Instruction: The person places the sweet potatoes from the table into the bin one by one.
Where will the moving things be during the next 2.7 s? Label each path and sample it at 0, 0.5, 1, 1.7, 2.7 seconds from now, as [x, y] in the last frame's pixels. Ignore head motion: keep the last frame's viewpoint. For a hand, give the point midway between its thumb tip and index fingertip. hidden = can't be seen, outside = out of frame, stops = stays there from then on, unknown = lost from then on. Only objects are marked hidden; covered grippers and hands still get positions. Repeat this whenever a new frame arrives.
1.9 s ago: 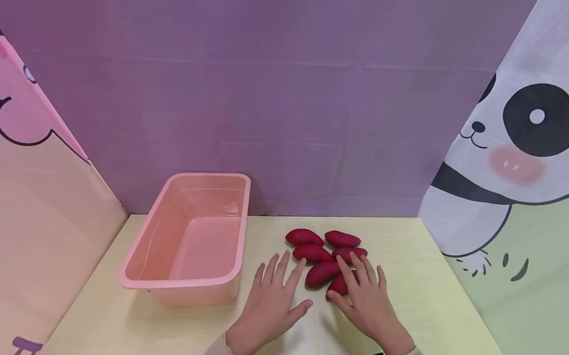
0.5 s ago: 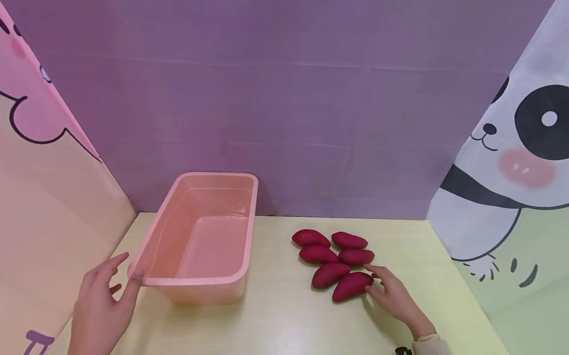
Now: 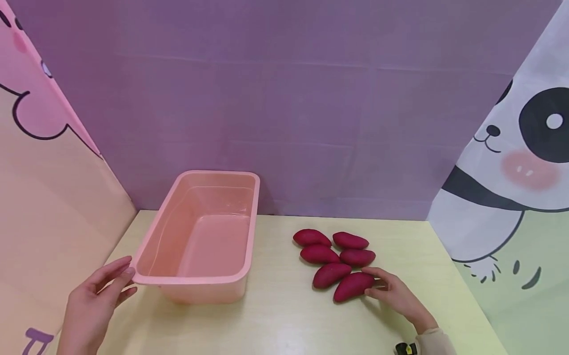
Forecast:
purple-red sweet potato: [353, 287] [350, 287] [336, 274] [309, 238] [208, 190]
right hand: [353, 277] [351, 278] [342, 266] [314, 233] [218, 185]

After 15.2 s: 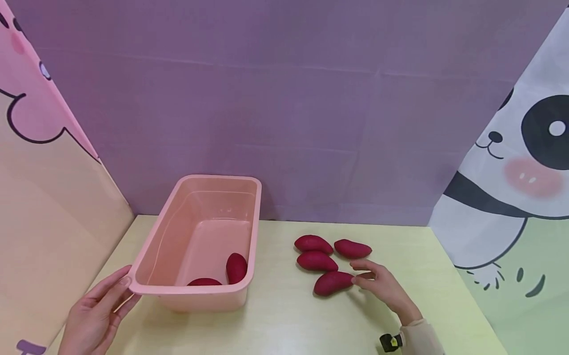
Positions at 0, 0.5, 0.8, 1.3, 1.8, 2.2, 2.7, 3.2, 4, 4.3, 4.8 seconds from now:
purple-red sweet potato: [334, 283] [335, 283] [335, 283] [333, 282] [335, 282] [334, 278] [328, 267] [317, 251] [278, 228] [256, 216] [203, 205]
right hand: [341, 269] [336, 273] [334, 274] [333, 275] [334, 274] [334, 270] [328, 259] [318, 244] [282, 222] [262, 210] [211, 198]

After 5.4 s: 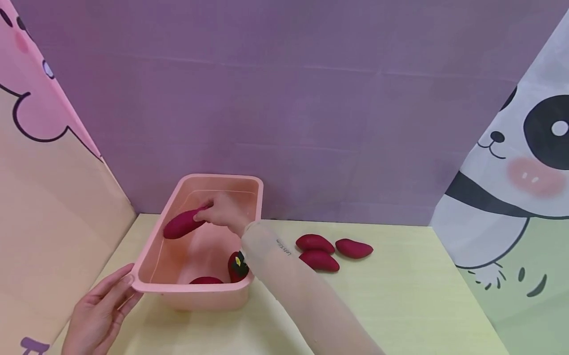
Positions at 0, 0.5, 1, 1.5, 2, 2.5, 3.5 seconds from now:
purple-red sweet potato: [185, 224] [208, 256] [204, 252] [204, 246] stops
right hand: [191, 215] [199, 239] [202, 235] [185, 218] [227, 222] [287, 238] [324, 254]

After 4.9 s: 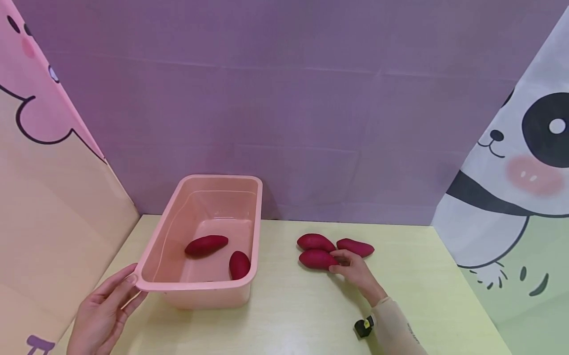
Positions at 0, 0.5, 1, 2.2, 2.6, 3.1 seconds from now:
purple-red sweet potato: [319, 259] [319, 259] [317, 256] [284, 219] [258, 203] [215, 191]
right hand: [321, 258] [321, 258] [319, 255] [289, 219] [265, 204] [221, 189]

